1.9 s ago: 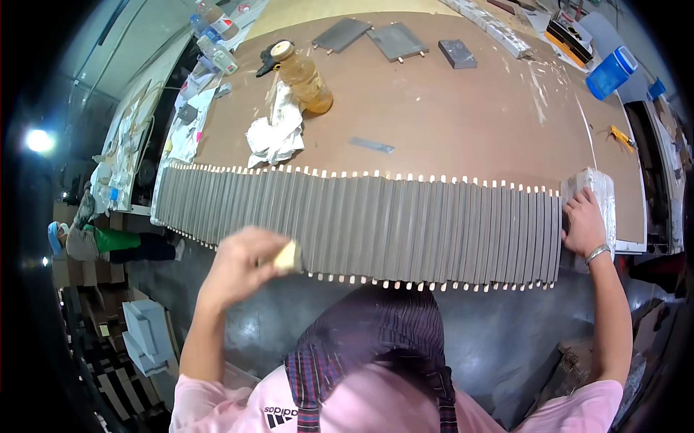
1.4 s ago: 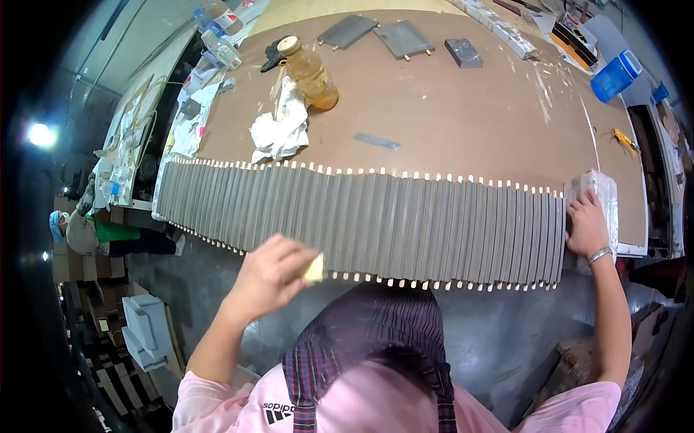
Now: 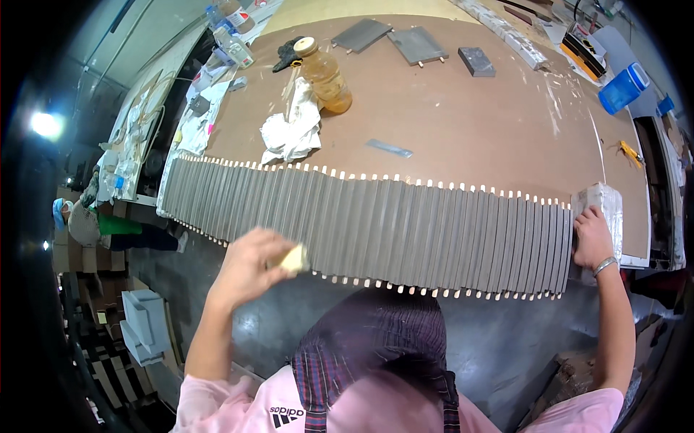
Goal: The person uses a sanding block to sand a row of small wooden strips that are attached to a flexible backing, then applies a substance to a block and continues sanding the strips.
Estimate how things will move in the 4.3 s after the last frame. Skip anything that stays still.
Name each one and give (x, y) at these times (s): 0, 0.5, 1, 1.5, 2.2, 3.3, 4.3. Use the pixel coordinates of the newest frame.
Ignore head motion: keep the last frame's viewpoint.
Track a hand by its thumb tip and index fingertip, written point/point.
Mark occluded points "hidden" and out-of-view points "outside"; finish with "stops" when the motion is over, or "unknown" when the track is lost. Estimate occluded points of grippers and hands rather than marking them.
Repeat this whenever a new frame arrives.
yellow sponge block with gray face: (295, 259) (280, 237) (286, 182) (287, 168) (271, 264) (276, 236) (271, 178)
left hand: (290, 272)/(292, 245) (277, 248)/(276, 222) (274, 196)/(278, 167) (286, 175)/(282, 154) (268, 278)/(267, 250) (268, 252)/(266, 220) (261, 190)/(268, 164)

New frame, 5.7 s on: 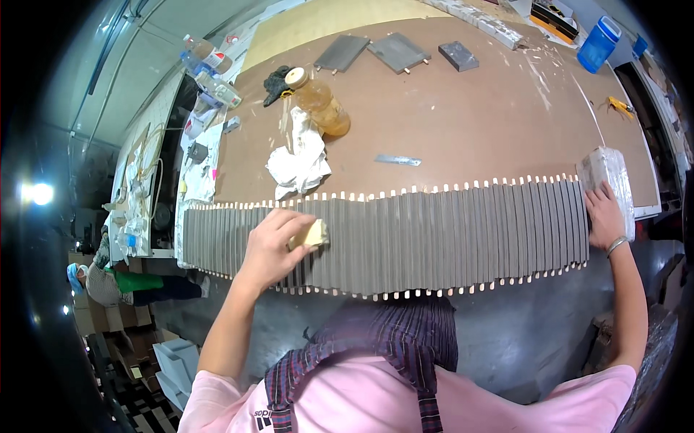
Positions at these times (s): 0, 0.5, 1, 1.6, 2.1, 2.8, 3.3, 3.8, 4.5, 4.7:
yellow sponge block with gray face: (313, 234) (297, 270) (288, 257) (266, 278) (278, 232) (288, 204) (294, 202) (289, 252) (289, 279) (295, 308)
left hand: (310, 247)/(311, 219) (297, 283)/(294, 256) (289, 266)/(282, 242) (257, 276)/(266, 265) (276, 245)/(272, 221) (284, 214)/(282, 191) (288, 211)/(287, 187) (285, 267)/(285, 240) (286, 297)/(286, 271) (289, 317)/(294, 293)

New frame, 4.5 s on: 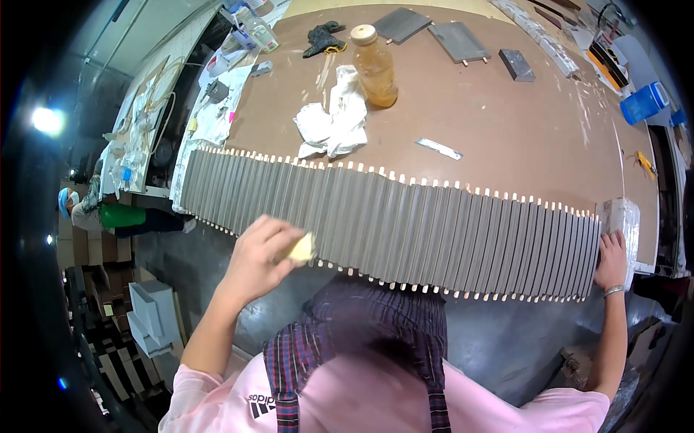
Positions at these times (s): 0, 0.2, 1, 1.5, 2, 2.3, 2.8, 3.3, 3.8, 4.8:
yellow sponge block with gray face: (304, 248) (304, 279) (314, 222) (288, 236) (328, 233) (328, 215) (320, 246) (337, 272) (347, 269) (420, 220)
left hand: (296, 266)/(303, 239) (294, 288)/(306, 264) (301, 241)/(313, 214) (284, 249)/(292, 223) (318, 246)/(325, 218) (323, 230)/(331, 203) (315, 254)/(326, 225) (334, 276)/(346, 247) (339, 278)/(351, 249) (402, 233)/(425, 206)

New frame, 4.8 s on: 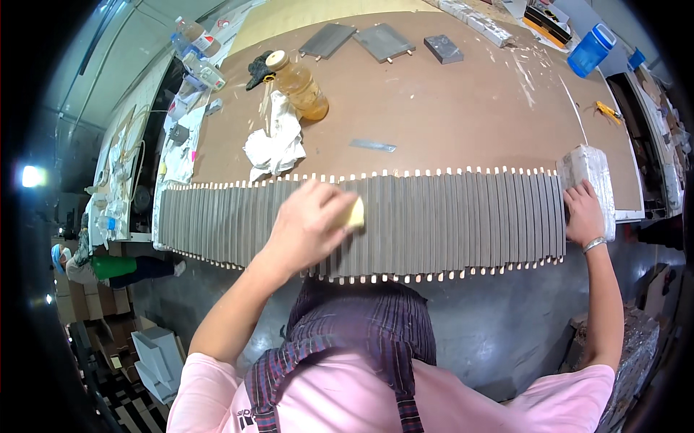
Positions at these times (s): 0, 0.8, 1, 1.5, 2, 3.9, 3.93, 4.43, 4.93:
yellow sponge block with gray face: (354, 213) (249, 211) (251, 187) (247, 210) (243, 214) (230, 225) (232, 208) (234, 190) (231, 184)
left hand: (341, 229)/(353, 199) (244, 222)/(244, 198) (245, 204)/(244, 181) (242, 222)/(241, 200) (238, 223)/(238, 201) (230, 241)/(229, 216) (227, 218)/(224, 195) (231, 206)/(230, 185) (231, 193)/(227, 173)

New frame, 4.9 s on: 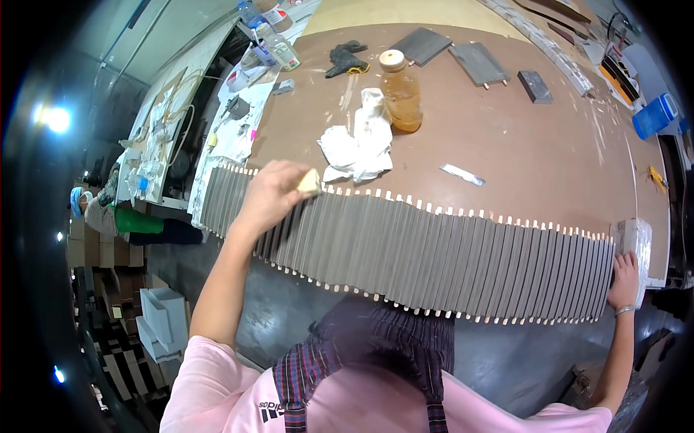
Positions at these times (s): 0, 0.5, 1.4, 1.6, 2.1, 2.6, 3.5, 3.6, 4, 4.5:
yellow sponge block with gray face: (309, 183) (295, 213) (273, 261) (270, 245) (280, 229) (289, 268) (306, 256) (298, 282) (288, 285) (285, 227)
left hand: (308, 193)/(305, 169) (291, 223)/(293, 200) (270, 274)/(270, 247) (267, 257)/(267, 231) (278, 240)/(280, 216) (285, 278)/(296, 254) (298, 270)/(305, 249) (290, 288)/(300, 271) (282, 288)/(295, 270) (281, 237)/(285, 215)
right hand: (614, 280)/(615, 258) (616, 282)/(617, 261) (617, 286)/(620, 264) (609, 309)/(620, 295) (585, 311)/(586, 300) (585, 311)/(583, 293) (581, 311)/(577, 299) (582, 309)/(577, 297) (582, 313)/(579, 300) (581, 315)/(577, 303)

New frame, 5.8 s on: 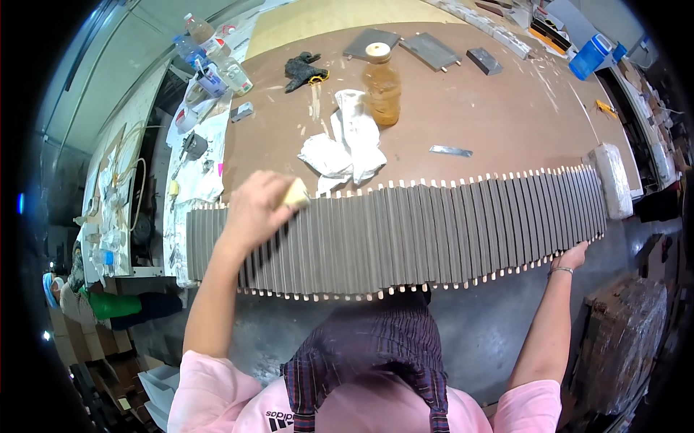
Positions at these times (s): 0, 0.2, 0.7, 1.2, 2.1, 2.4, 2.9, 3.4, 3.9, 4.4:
yellow sponge block with gray face: (296, 194) (294, 201) (293, 198) (299, 234) (307, 299) (276, 222) (270, 234) (276, 285) (265, 273) (233, 208)
left hand: (292, 205)/(289, 181) (285, 212)/(288, 184) (288, 216)/(285, 189) (292, 247)/(294, 220) (296, 309)/(306, 284) (272, 232)/(269, 204) (268, 248)/(267, 220) (255, 278)/(278, 265) (250, 272)/(272, 240) (180, 191)/(183, 182)
right hand: (584, 238)/(575, 232) (585, 241)/(576, 233) (583, 239)/(575, 233) (585, 238)/(576, 232) (585, 238)/(576, 233) (587, 236)/(576, 233) (587, 235)/(577, 231) (591, 261)/(590, 260) (276, 272)/(266, 268) (237, 206)/(236, 200)

